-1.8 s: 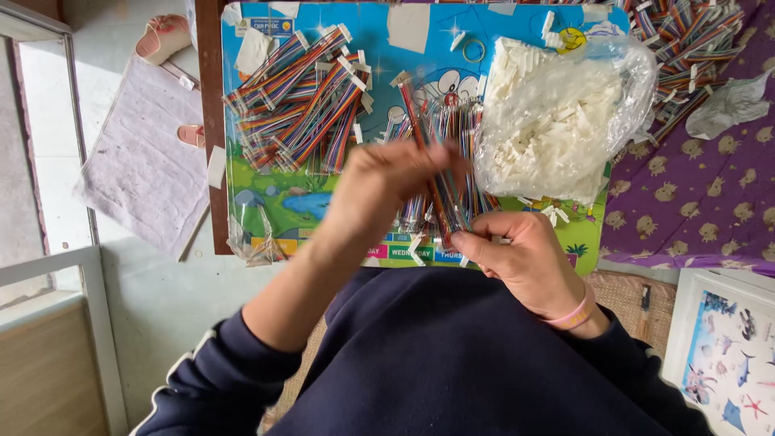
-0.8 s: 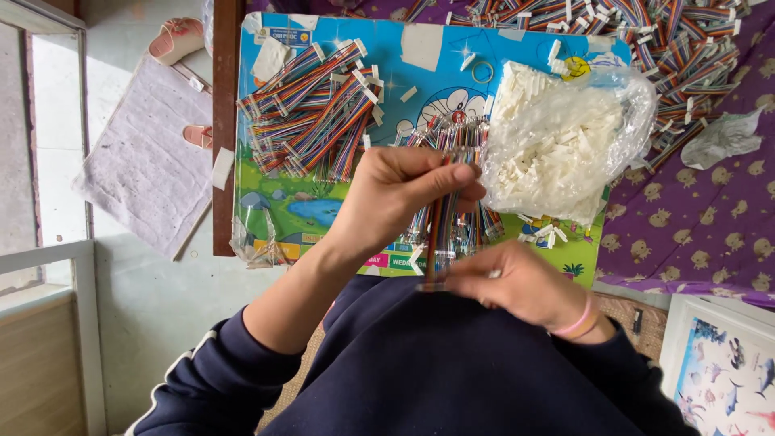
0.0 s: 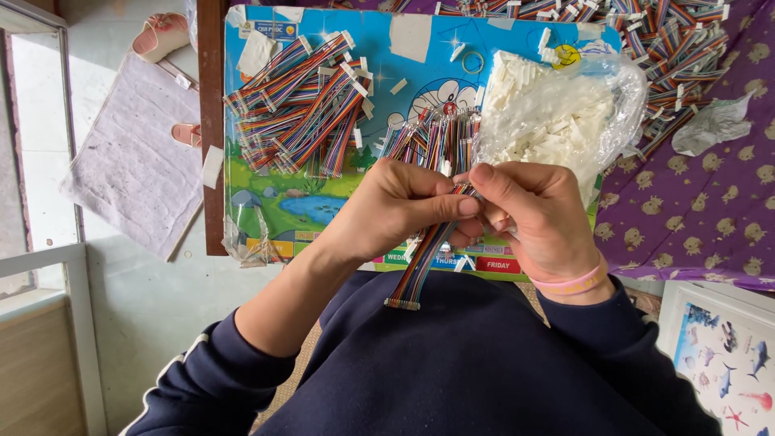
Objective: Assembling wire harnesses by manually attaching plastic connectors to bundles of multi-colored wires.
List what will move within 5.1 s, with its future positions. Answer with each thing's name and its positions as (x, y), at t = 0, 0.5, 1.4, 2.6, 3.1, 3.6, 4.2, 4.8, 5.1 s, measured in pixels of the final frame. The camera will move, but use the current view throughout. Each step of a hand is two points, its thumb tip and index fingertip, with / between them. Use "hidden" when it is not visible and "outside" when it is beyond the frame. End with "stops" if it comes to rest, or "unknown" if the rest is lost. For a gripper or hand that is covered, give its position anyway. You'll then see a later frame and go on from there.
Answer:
multicolored ribbon wire bundle: (430, 242) (430, 253) (414, 213) (391, 226) (390, 228) (389, 232) stops
handful of white plastic connectors: (509, 226) (506, 218) (504, 207) (522, 246) (521, 248) (520, 249) (516, 250) (510, 248) (500, 224)
left hand: (482, 208)/(474, 229) (486, 214)/(467, 234) (458, 180)/(463, 195) (454, 231)/(452, 237) (450, 229)/(450, 239) (449, 232)/(446, 243) (450, 232)/(449, 242) (446, 232)/(440, 246) (443, 233)/(436, 249)
right hand: (474, 168)/(461, 175) (455, 179)/(451, 182) (490, 173)/(471, 163) (484, 227)/(467, 207) (484, 226)/(464, 207) (481, 226)/(464, 208) (470, 225)/(460, 208) (466, 223)/(458, 214) (453, 224)/(452, 217)

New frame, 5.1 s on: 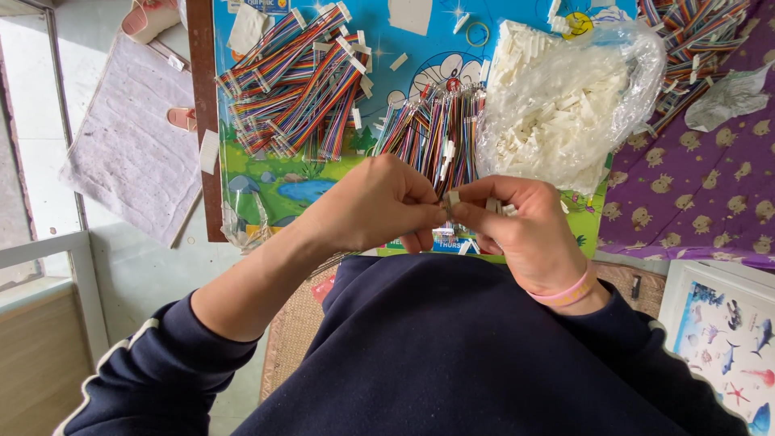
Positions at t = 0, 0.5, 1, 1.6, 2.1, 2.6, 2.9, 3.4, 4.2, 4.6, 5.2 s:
multicolored ribbon wire bundle: (387, 224) (388, 230) (401, 200) (392, 202) (331, 116) (332, 104) stops
multicolored ribbon wire bundle: hidden hidden hidden hidden hidden hidden (453, 144) (462, 169) (441, 133) (417, 154) (431, 219)
handful of white plastic connectors: (501, 211) (500, 221) (497, 235) (489, 238) (525, 204) (521, 225) (497, 242) (520, 271) (501, 246) (492, 235) (521, 222)
left hand: (441, 221)/(434, 237) (431, 226)/(430, 244) (437, 197)/(421, 220) (430, 195)/(421, 212) (378, 104)/(364, 67) (465, 190)/(445, 192) (454, 192)/(442, 206) (454, 162)/(480, 202) (464, 204)/(462, 233) (444, 152)/(447, 177) (485, 189)/(482, 207)
right hand: (452, 211)/(451, 204) (444, 221)/(445, 213) (458, 201)/(457, 191) (447, 205)/(443, 196) (513, 146)/(508, 162) (493, 176)/(486, 190) (459, 197)/(452, 212) (479, 213)/(475, 233) (440, 231)/(451, 240) (443, 242)/(455, 252) (484, 146)/(475, 162)

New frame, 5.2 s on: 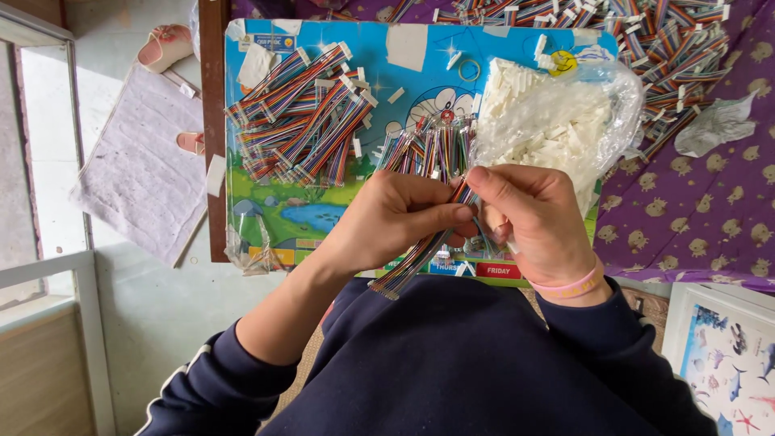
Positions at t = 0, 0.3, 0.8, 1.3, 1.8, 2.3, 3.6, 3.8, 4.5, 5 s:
multicolored ribbon wire bundle: (426, 242) (421, 243) (422, 242) (416, 246) (417, 246) (412, 253) (410, 249) (411, 248) (410, 258) (414, 250)
handful of white plastic connectors: (511, 245) (514, 247) (509, 254) (503, 254) (498, 254) (494, 257) (490, 267) (495, 274) (485, 269) (483, 265)
left hand: (475, 214)/(473, 231) (466, 214)/(466, 232) (461, 212)/(461, 230) (465, 216)/(466, 230) (458, 218)/(457, 232) (463, 224)/(462, 239) (458, 220)/(454, 232) (454, 218)/(450, 230) (457, 228)/(459, 244) (462, 216)/(463, 234)
right hand: (475, 174)/(468, 188) (479, 180)/(460, 182) (484, 186)/(463, 195) (471, 184)/(453, 182) (472, 182)/(453, 204) (466, 176)/(438, 193) (479, 194)/(456, 217) (482, 191)/(476, 250) (462, 194)/(450, 212) (466, 189)/(446, 198)

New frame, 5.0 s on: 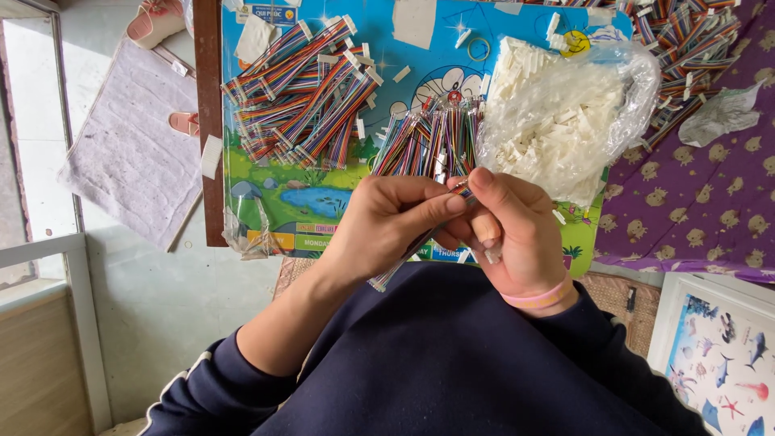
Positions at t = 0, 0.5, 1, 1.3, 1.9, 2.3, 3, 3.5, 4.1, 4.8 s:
multicolored ribbon wire bundle: (421, 237) (421, 227) (408, 228) (414, 241) (409, 240) (405, 246) (384, 244) stops
handful of white plastic connectors: (492, 253) (489, 253) (498, 222) (494, 229) (499, 245) (502, 242) (514, 246) (514, 249) (502, 223) (491, 226)
white plastic connector: hidden hidden hidden (464, 186) hidden hidden (460, 223) (459, 223) (455, 224) (445, 224)
left hand: (473, 202)/(474, 221) (471, 203)/(471, 220) (449, 206)/(449, 216) (456, 229)/(454, 238) (452, 221)/(452, 231) (453, 237)/(453, 242) (439, 245)/(440, 244) (438, 241)/(440, 245) (439, 239)/(436, 246) (427, 235)/(424, 255)
right hand: (476, 174)/(455, 184) (482, 178)/(460, 182) (486, 192)/(467, 178) (469, 187)/(452, 168) (466, 212)/(449, 194) (460, 231)/(443, 202) (472, 233)/(454, 211) (471, 232)/(456, 212) (454, 232)/(448, 217) (444, 233)/(444, 221)

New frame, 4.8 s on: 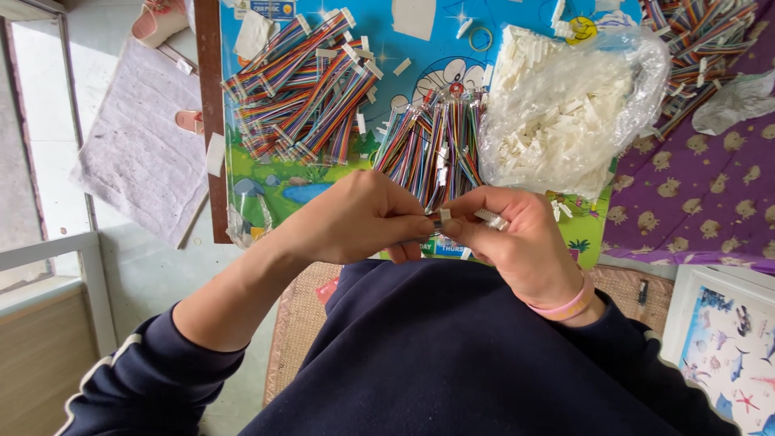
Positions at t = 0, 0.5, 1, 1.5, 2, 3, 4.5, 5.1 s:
multicolored ribbon wire bundle: (385, 239) (408, 204) (391, 195) (305, 95) stops
multicolored ribbon wire bundle: hidden hidden hidden (470, 177) (473, 178) (435, 155) (419, 214) (388, 217)
handful of white plastic connectors: (492, 219) (506, 237) (493, 229) (506, 238) (517, 245) hidden (488, 210) (489, 217)
white plastic connector: (444, 218) (463, 195) (449, 184) hidden hidden hidden hidden hidden
left hand: (425, 229)/(423, 250) (442, 207)/(429, 226) (433, 189)/(430, 213) (456, 189)/(442, 198) (470, 208)/(478, 209) (422, 71)/(442, 66) (464, 200)/(464, 213) (450, 211)/(448, 219)
right hand: (444, 228)/(443, 215) (463, 201)/(462, 191) (452, 192)/(448, 183) (496, 203)/(494, 217) (495, 226)/(493, 232) (454, 228)/(489, 261) (473, 175)/(450, 167) (473, 193)/(455, 185)

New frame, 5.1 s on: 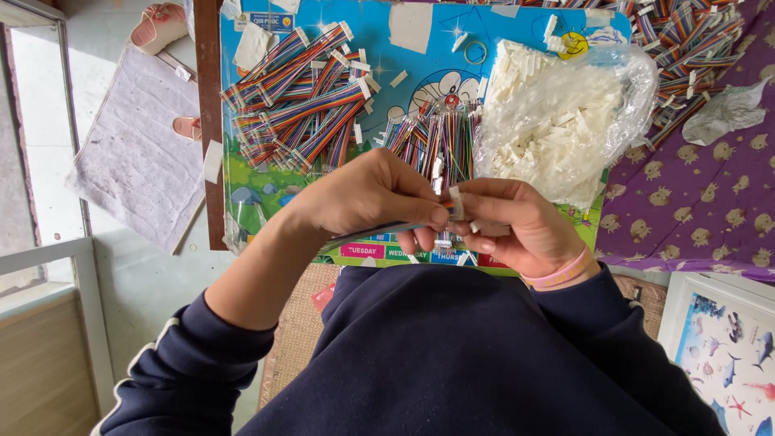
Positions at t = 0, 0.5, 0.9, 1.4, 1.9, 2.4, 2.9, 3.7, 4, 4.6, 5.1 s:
multicolored ribbon wire bundle: (385, 226) (380, 224) (379, 225) (380, 228) (386, 230) (391, 223) (393, 205) (310, 133) stops
multicolored ribbon wire bundle: hidden hidden hidden hidden hidden hidden hidden (458, 170) (444, 151) (408, 165) (412, 223)
handful of white plastic connectors: (484, 226) (497, 227) (496, 229) (498, 232) (500, 214) (500, 211) hidden hidden hidden hidden hidden
left hand: (445, 221)/(444, 230) (443, 222)/(440, 227) (441, 225)/(438, 229) (440, 230)/(438, 235) (443, 227)/(437, 240) (441, 216)/(437, 238) (430, 200)/(425, 221) (445, 208)/(434, 212) (452, 207)/(451, 208) (394, 94)/(413, 83) (452, 184)/(456, 201)
right hand: (469, 204)/(451, 196) (470, 205)/(455, 192) (471, 207)/(456, 196) (464, 210)/(453, 203) (455, 222)/(453, 221) (453, 209)/(448, 209) (448, 198)/(446, 195) (473, 207)/(471, 212) (455, 218)/(454, 227) (434, 239)/(454, 265) (469, 155)/(467, 170)

